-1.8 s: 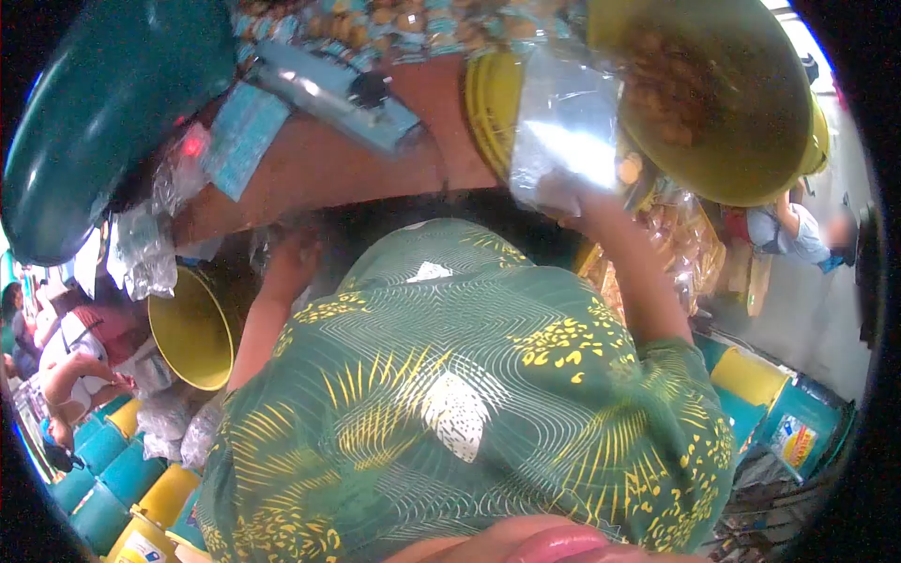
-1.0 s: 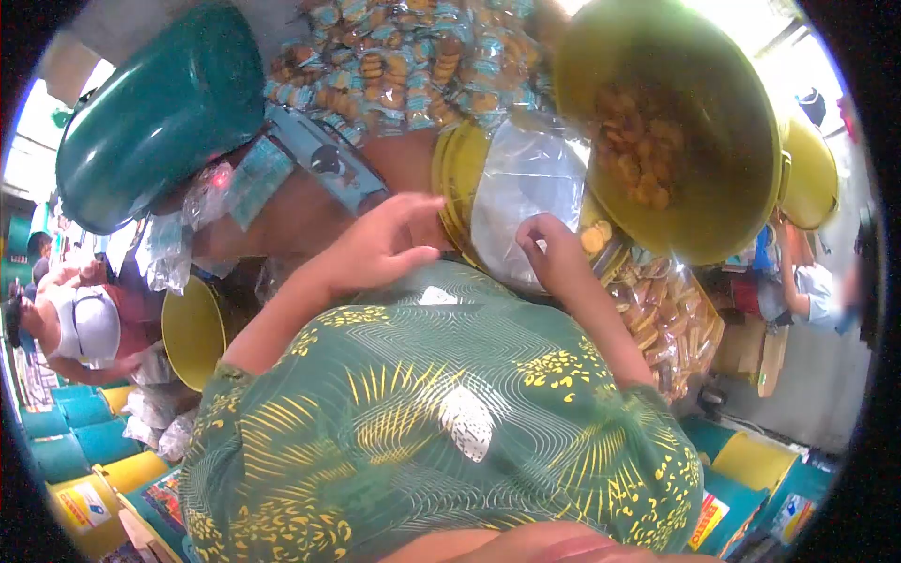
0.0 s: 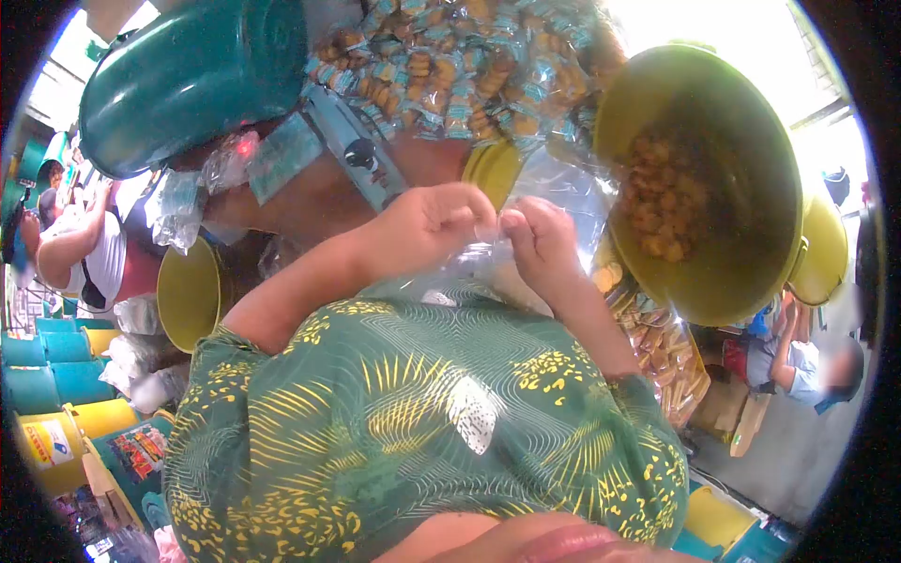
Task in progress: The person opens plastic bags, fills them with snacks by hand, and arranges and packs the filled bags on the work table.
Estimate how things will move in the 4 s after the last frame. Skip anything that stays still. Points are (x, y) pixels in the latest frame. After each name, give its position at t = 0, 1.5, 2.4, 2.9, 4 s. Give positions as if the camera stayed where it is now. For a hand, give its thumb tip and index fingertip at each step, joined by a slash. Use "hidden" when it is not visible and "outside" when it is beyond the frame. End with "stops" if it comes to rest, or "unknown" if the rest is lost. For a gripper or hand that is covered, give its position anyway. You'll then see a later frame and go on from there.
clear plastic bag: (472, 265) (459, 221) (505, 232) (529, 257) (496, 241)
handful of wrapped biscuit packets: hidden (548, 235) (545, 264) hidden (484, 247)
left hand: (482, 233)/(491, 227) (410, 244)/(438, 225) (518, 267)/(523, 192) (513, 248)/(536, 185) (436, 290)/(481, 207)
right hand: (505, 208)/(516, 219) (553, 246)/(559, 214) (530, 247)/(556, 198) (529, 225)/(523, 198) (548, 121)/(547, 101)

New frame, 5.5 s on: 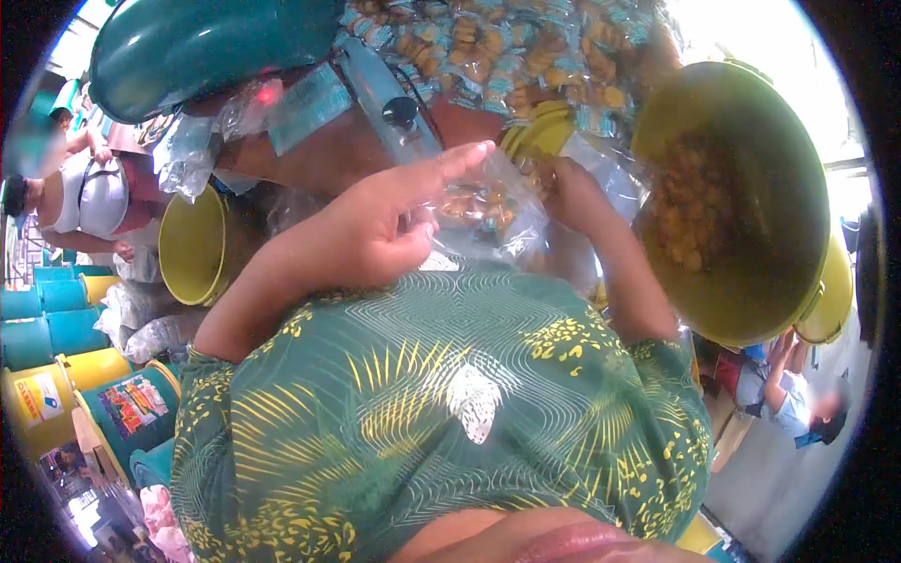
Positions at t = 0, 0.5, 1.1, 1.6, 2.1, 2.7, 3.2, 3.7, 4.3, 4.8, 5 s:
clear plastic bag: (486, 211) (474, 207) (476, 210) (475, 211) (476, 206) (495, 234) (461, 203) (462, 193) (531, 220) (492, 214) (484, 214)
handful of wrapped biscuit packets: (535, 173) (547, 165) (542, 159) (528, 181) (514, 179) (482, 192) (458, 203) (453, 190) (518, 212) (481, 210) (476, 206)
handful of wrapped biscuit packets: hidden hidden hidden hidden hidden hidden (515, 71) (514, 109) (583, 209) (569, 200) (547, 213)
left hand: (416, 227)/(480, 150) (411, 224)/(460, 147) (411, 223)/(462, 147) (424, 227)/(464, 141) (457, 216)/(487, 138) (469, 206)/(514, 138) (394, 213)/(429, 142) (392, 212)/(436, 141) (459, 209)/(542, 155) (435, 190)/(475, 145) (424, 198)/(469, 148)
right hand: (540, 193)/(544, 157) (539, 210)/(540, 186) (535, 186)/(546, 153) (532, 208)/(537, 171) (487, 215)/(515, 131) (497, 202)/(483, 185) (511, 50)/(517, 55) (521, 141)/(538, 100) (536, 229)/(541, 215) (565, 222)/(574, 198) (552, 226)/(562, 202)

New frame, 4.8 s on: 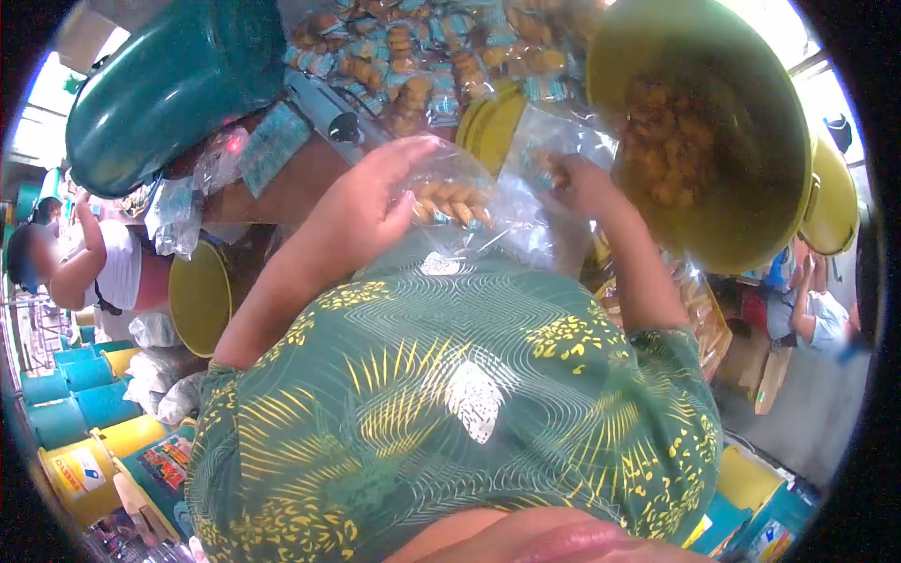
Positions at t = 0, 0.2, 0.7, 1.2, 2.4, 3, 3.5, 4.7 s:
clear plastic bag: (462, 204) (454, 206) (456, 216) (456, 246) (455, 209) (465, 208) stops
handful of wrapped biscuit packets: (550, 170) (533, 189) (609, 138) hidden (444, 213) (454, 210) (445, 205) hidden
handful of wrapped biscuit packets: hidden hidden hidden hidden (491, 76) (527, 127) (488, 157) (472, 178)
left hand: (403, 196)/(429, 143) (394, 205)/(423, 148) (418, 222)/(448, 148) (439, 217)/(473, 151) (391, 222)/(417, 186) (389, 232)/(418, 188) (392, 217)/(423, 167) (443, 205)/(471, 134)
right hand: (552, 193)/(555, 167) (540, 201)/(545, 175) (546, 186)/(541, 124) (470, 210)/(462, 187) (483, 93)/(489, 78) (538, 48)/(514, 56) (489, 176)/(498, 149) (509, 200)/(490, 164)

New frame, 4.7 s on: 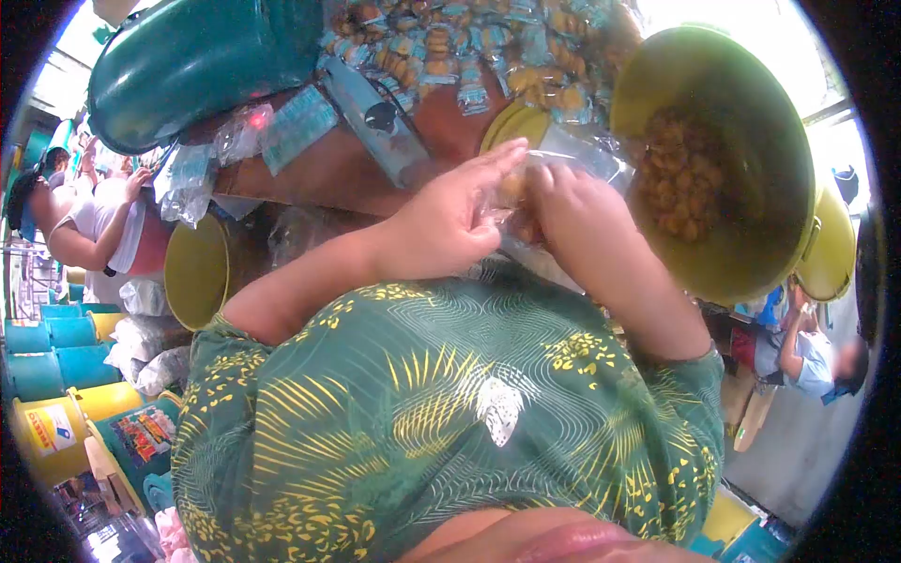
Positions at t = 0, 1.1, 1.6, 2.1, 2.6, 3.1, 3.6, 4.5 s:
clear plastic bag: (510, 218) (473, 186) (484, 184) (499, 191) (499, 211) (508, 231) (519, 207) (509, 207)
handful of wrapped biscuit packets: (512, 189) (469, 179) (475, 180) (495, 186) (489, 201) hidden hidden hidden
handful of wrapped biscuit packets: hidden (540, 65) (537, 101) (566, 142) (633, 152) (504, 198) (516, 195) hidden
left hand: (485, 211)/(525, 143) (403, 212)/(424, 142) (419, 211)/(446, 141) (424, 208)/(463, 143) (473, 215)/(490, 147) (486, 213)/(532, 154) (449, 222)/(472, 203) (482, 202)/(493, 185)
right hand: (547, 216)/(533, 176) (524, 94)/(518, 78) (534, 116)/(540, 83) (545, 181)/(540, 157) (530, 207)/(561, 99) (533, 219)/(531, 203) (573, 243)/(572, 216) (529, 171)/(525, 168)

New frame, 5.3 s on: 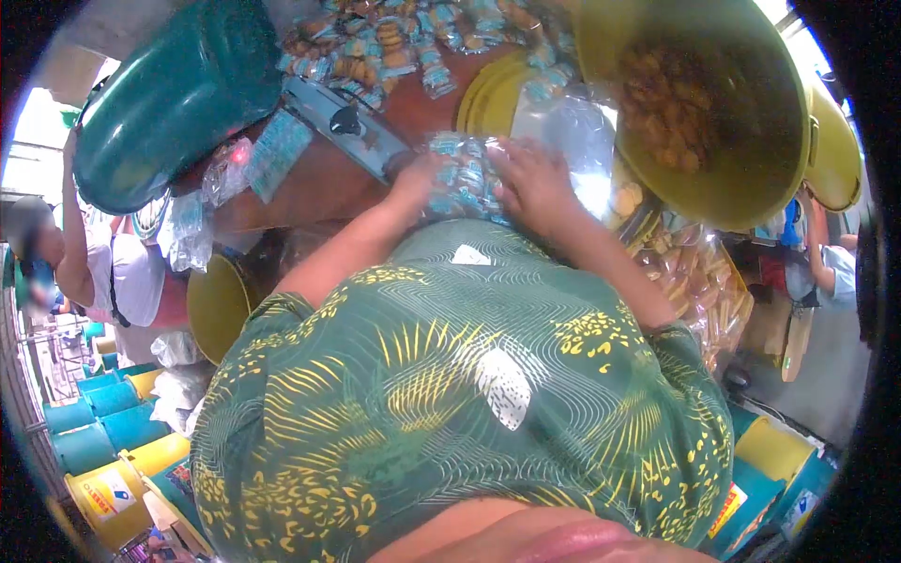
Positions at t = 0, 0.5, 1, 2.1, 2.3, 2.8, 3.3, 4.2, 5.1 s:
clear plastic bag: (469, 180) (512, 157) (494, 183) (490, 181) (486, 178) (483, 180) (402, 186) (376, 174) (375, 170)
left hand: (434, 156)/(451, 161) (495, 152)/(518, 126) (426, 206)/(410, 188) (432, 162)/(423, 153) (432, 150)/(430, 136) (437, 143)/(436, 136) (324, 188)/(311, 161) (326, 190)/(335, 187) (332, 196)/(341, 195)
right hand: (500, 186)/(497, 148) (548, 174)/(566, 114) (578, 203)/(578, 198) (556, 182)/(567, 171) (559, 176)/(568, 167) (555, 169)/(568, 143) (428, 146)/(436, 131) (421, 116)/(423, 113) (457, 117)/(438, 86)

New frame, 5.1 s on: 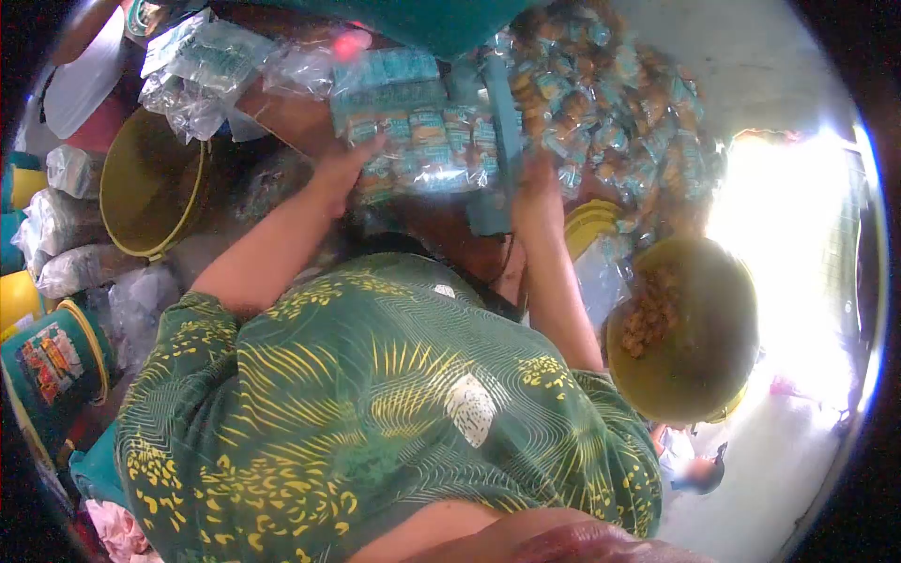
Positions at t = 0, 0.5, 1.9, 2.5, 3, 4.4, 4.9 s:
clear plastic bag: (429, 148) (417, 144) (314, 150) (306, 221) (307, 219) hidden hidden
blue heat sealer: (497, 145) (483, 146) hidden hidden hidden (575, 169) (575, 169)
large clear plastic sack: (275, 187) (275, 187) (337, 238) (343, 236) (315, 225) (321, 177) (291, 119)
left hand: (382, 137)/(377, 136) (391, 144)/(378, 132) (326, 196)/(320, 191) (296, 252)/(291, 243) (265, 224)/(262, 222) (267, 220)/(274, 188) (388, 176)/(402, 168)
right hand: (530, 175)/(540, 141) (525, 183)/(538, 160) (343, 187)/(347, 131) (342, 209)/(315, 191) (340, 197)/(311, 187) (331, 236)/(328, 229) (492, 235)/(505, 229)

